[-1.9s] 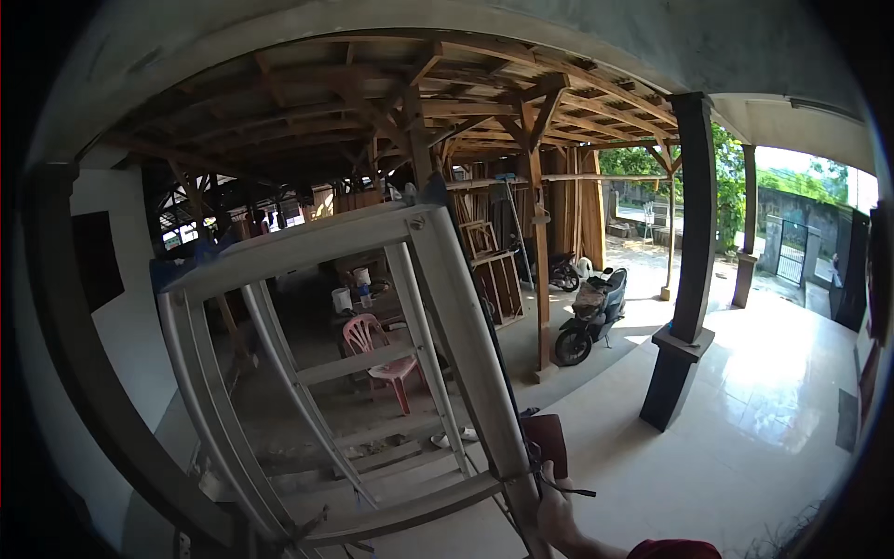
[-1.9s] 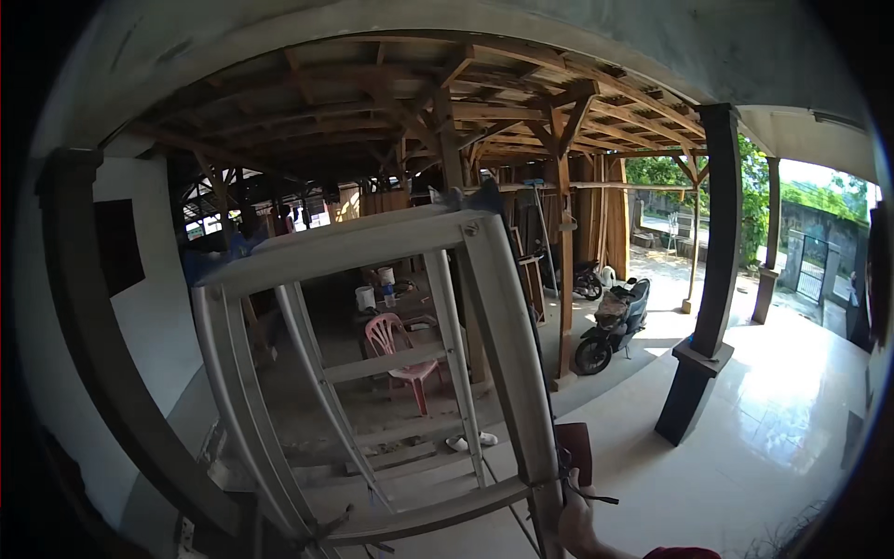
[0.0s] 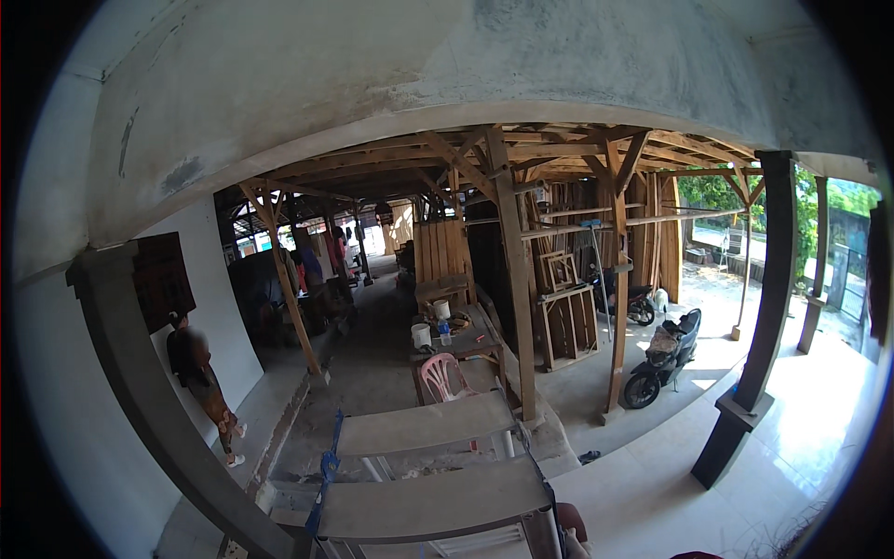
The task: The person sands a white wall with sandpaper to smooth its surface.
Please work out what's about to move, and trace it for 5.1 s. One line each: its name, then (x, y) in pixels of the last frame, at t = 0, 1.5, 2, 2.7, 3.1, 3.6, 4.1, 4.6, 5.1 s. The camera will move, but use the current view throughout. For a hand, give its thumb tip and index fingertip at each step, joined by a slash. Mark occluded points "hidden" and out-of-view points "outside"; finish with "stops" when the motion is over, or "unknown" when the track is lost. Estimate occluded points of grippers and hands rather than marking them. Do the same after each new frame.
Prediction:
folded brown sandpaper sheet: (570, 521) (462, 461) (468, 466) (490, 453) (485, 445) (521, 438) (527, 428) (527, 427) (519, 428)
left hand: outside (321, 521)/(339, 527) (342, 523)/(344, 533) (346, 533)/(345, 537) (361, 494)/(312, 467) (476, 453)/(426, 425) (493, 461)/(463, 429) (502, 482)/(464, 447) (460, 468)/(432, 445)
right hand: (570, 513)/(550, 528) (487, 473)/(475, 459) (492, 482)/(477, 465) (512, 477)/(490, 458) (508, 469)/(488, 444) (531, 459)/(520, 475) (534, 444)/(521, 458) stops

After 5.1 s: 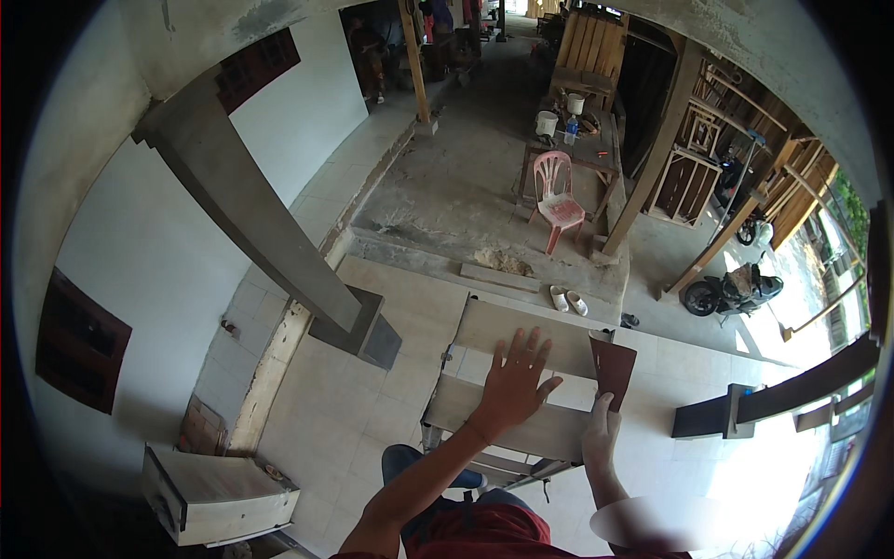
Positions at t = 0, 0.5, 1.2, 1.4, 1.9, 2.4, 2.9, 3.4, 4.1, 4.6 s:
folded brown sandpaper sheet: (612, 369) (614, 372) (614, 369) (613, 370) (614, 369) (609, 369) (610, 369) (603, 367) (599, 366) (590, 367)
left hand: (557, 380)/(548, 345) (545, 382)/(525, 345) (536, 388)/(521, 348) (534, 400)/(517, 360) (548, 462)/(532, 415) (545, 451)/(507, 407) (565, 473)/(555, 426) (552, 463)/(527, 418) (528, 461)/(513, 419) (558, 475)/(541, 426)

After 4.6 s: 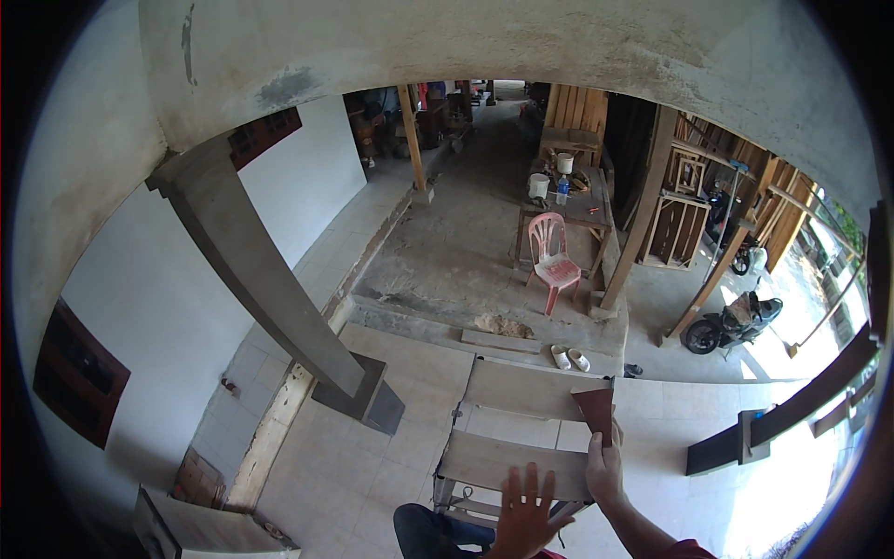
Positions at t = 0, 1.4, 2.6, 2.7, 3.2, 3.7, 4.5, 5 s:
folded brown sandpaper sheet: (595, 412) (596, 435) (591, 416) (653, 385) hidden (812, 71) (810, 54) (698, 425)
left hand: (572, 517)/(552, 473) (564, 517)/(547, 468) (528, 493)/(523, 454) (528, 481)/(517, 451) (533, 458)/(513, 447) (529, 453)/(511, 446) (531, 467)/(514, 453) (546, 453)/(544, 440)
right hand: (599, 437)/(597, 418) (598, 466)/(592, 444) (586, 434)/(591, 426) (651, 406)/(648, 397) unknown

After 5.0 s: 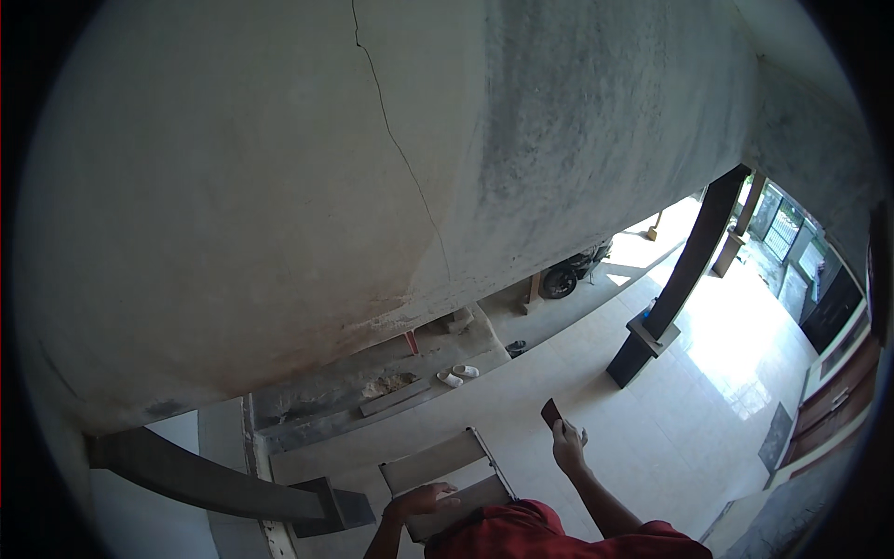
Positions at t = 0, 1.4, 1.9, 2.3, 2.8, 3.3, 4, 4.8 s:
folded brown sandpaper sheet: (553, 416) (576, 436) (561, 425) (599, 451) (567, 438) (555, 370) (593, 132) (533, 9)
left hand: (455, 498)/(452, 488) (574, 285)/(574, 243) (504, 349)/(525, 338) (551, 257)/(552, 190) (521, 411)/(517, 368) (480, 445)/(473, 441) (338, 413)/(335, 402) (274, 369)/(270, 366)
right hand: (552, 425)/(550, 425) (580, 435)/(572, 440) (570, 425)/(564, 429) (603, 445)/(599, 451) (574, 434)/(564, 443) (564, 368)/(553, 371) (564, 160)/(572, 114) (483, 28)/outside

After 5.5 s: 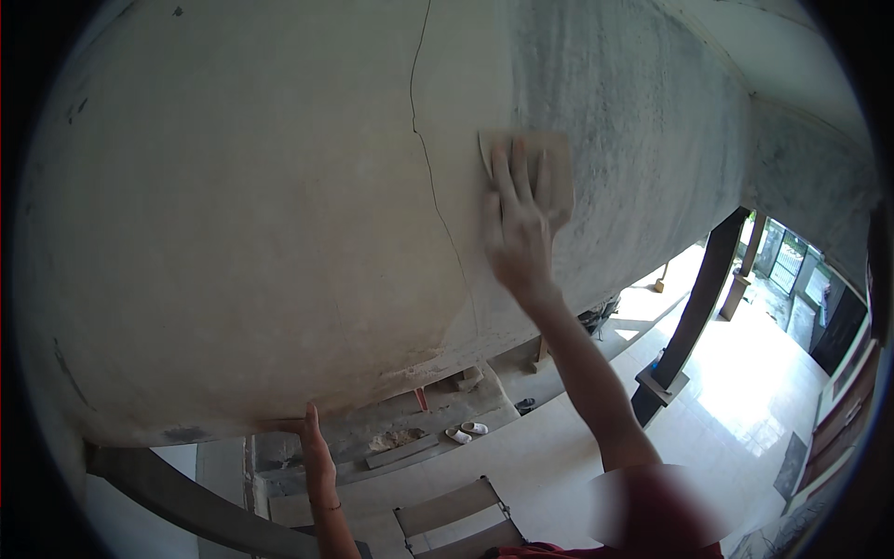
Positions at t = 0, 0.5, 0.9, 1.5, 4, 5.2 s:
folded brown sandpaper sheet: (528, 176) (537, 8) (549, 3) (537, 72) (611, 465) (564, 311)
left hand: (308, 408)/(301, 401) (316, 406)/(305, 399) (319, 405)/(310, 398) (321, 407)/(304, 402) (545, 440)/(527, 440) (264, 414)/(244, 403)
right hand: (489, 196)/(499, 152) (491, 2)/outside (503, 6)/outside (507, 72)/(509, 36) (619, 456)/(608, 461) (513, 339)/(521, 308)

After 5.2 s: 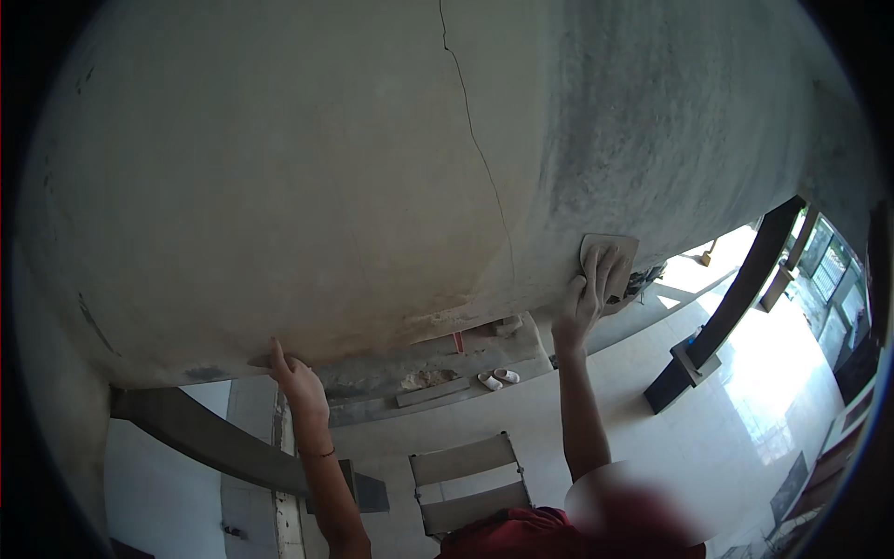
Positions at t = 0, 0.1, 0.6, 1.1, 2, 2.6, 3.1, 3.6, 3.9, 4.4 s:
folded brown sandpaper sheet: (608, 267) (522, 295) (439, 324) (440, 326) (432, 332) (501, 312) (458, 419) (510, 433) (567, 439) (581, 445)
left hand: (284, 350)/(266, 339) (285, 345)/(269, 329) (270, 354)/(259, 337) (255, 353)/(261, 334) (253, 353)/(259, 334) (255, 353)/(254, 337) (271, 355)/(229, 369) (529, 435)/(514, 409) (584, 266)/(579, 205) (657, 260)/(667, 197)
right hand: (551, 289)/(562, 257) (481, 316)/(492, 281) (414, 351)/(408, 321) (418, 351)/(416, 319) (417, 353)/(415, 321) (475, 334)/(483, 299) (446, 433)/(442, 418) (514, 440)/(510, 437) (573, 442)/(567, 450) (586, 445)/(576, 456)

